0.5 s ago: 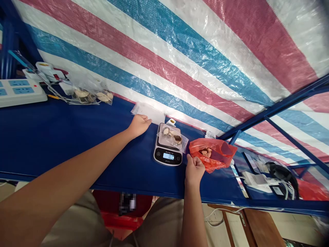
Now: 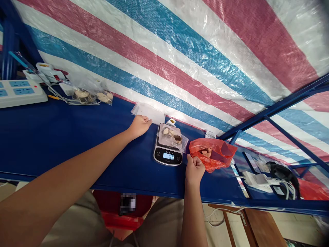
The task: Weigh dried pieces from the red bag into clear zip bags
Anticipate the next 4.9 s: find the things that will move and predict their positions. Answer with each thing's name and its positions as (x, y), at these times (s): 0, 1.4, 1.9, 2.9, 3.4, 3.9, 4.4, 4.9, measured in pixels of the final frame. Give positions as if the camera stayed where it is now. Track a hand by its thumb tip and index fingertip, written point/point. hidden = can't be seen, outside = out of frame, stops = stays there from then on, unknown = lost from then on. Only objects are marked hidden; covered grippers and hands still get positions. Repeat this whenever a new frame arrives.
dark dried slice: (177, 138) (177, 138) (194, 154) (190, 153) hidden hidden hidden hidden
left hand: (152, 121)/(142, 123) (153, 122)/(141, 122) (153, 122)/(142, 123) (153, 123)/(142, 123) (163, 128)/(156, 128) (154, 117)/(152, 121) (148, 114)/(146, 118) (148, 114)/(146, 119)
right hand: (189, 154)/(195, 167) (181, 137)/(179, 134) (194, 154)/(191, 153) (191, 152)/(191, 154) (185, 144)/(188, 148) (197, 154)/(196, 153) (190, 158)/(188, 157) (190, 158)/(187, 157)

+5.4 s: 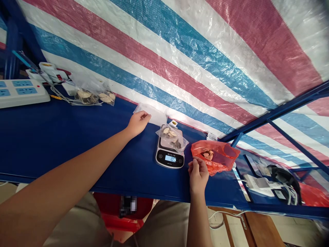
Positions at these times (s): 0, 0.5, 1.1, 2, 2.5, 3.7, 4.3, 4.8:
clear zip bag of dried pieces: (172, 138) (172, 137) (185, 142) (178, 140) stops
left hand: (151, 116)/(149, 120) (151, 116)/(149, 120) (152, 117)/(149, 121) (152, 116)/(147, 114) (153, 117)/(139, 120) (152, 119)/(147, 130) (155, 117)/(154, 106) (160, 122)/(155, 102)
right hand: (195, 159)/(192, 159) (184, 137)/(186, 137) (203, 125)/(200, 123) unknown

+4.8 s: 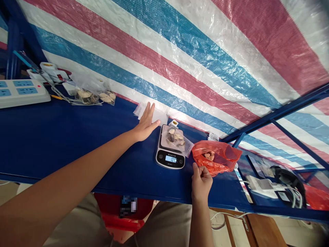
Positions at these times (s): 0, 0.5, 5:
left hand: (160, 122)/(155, 102) (201, 214)/(225, 197) unknown
right hand: (196, 163)/(199, 176) (193, 177)/(188, 185) (182, 208)/(196, 231)

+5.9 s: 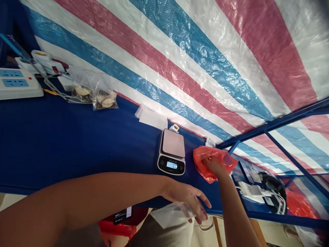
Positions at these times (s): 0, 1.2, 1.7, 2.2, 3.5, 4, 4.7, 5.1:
handful of pale dried slices: hidden hidden hidden (215, 161) (207, 197) (218, 196) (212, 190) (213, 189)
left hand: (195, 228)/(209, 210) (204, 217)/(205, 205) (206, 218)/(205, 205) (206, 216)/(206, 204) (194, 233)/(206, 207) (201, 214)/(206, 199) (205, 215)/(207, 206) (214, 204)/(207, 210)

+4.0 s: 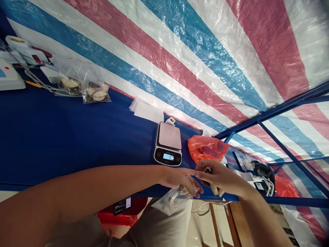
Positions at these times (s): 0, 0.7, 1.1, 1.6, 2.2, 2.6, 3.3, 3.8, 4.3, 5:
clear zip bag: (173, 200) (170, 198) (170, 195) (170, 194) (171, 189) (172, 192) (175, 190) (175, 189) (180, 189) (176, 142)
handful of pale dried slices: (213, 183) (209, 181) (213, 182) (209, 175) (205, 176) (203, 176) (209, 171) (207, 183) (219, 185) (204, 182)
round brown dried slice: hidden hidden hidden hidden hidden hidden hidden (194, 163) (206, 167) (198, 166)
left hand: (197, 200)/(201, 187) (200, 201)/(202, 193) (209, 191)/(202, 197) (202, 188)/(200, 192) (203, 174)/(196, 178) (201, 179)/(197, 181) (199, 169)/(195, 171) (201, 169)/(197, 170) (206, 198)/(206, 174) (179, 115)/(177, 112)
right hand: (193, 173)/(198, 177) (198, 162)/(201, 169) (206, 164)/(203, 172) (205, 165)/(208, 163) (203, 163)/(202, 162) (198, 164)/(198, 163) (203, 161)/(203, 163) (200, 168)/(199, 166) (211, 169)/(211, 169) (201, 168)/(200, 170)

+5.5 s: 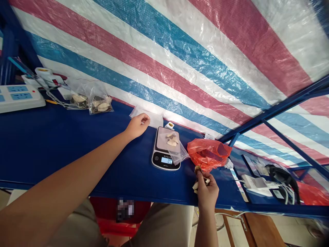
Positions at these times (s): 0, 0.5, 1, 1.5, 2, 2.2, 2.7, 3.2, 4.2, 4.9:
handful of pale dried slices: (199, 184) (199, 185) (200, 164) (196, 175) (197, 175) (196, 175) (191, 182) stops
round brown dried slice: (197, 169) (195, 168) (190, 148) (177, 147) (177, 147) (177, 147) (177, 147) (177, 147) (177, 147) hidden
right hand: (198, 171)/(199, 175) (196, 170)/(198, 175) (191, 151)/(192, 155) (196, 161)/(197, 165) (198, 167)/(198, 170) (199, 167)/(199, 168) (214, 172)/(214, 168) (211, 175)/(214, 171) (180, 146)/(180, 148) (210, 163)/(206, 161)

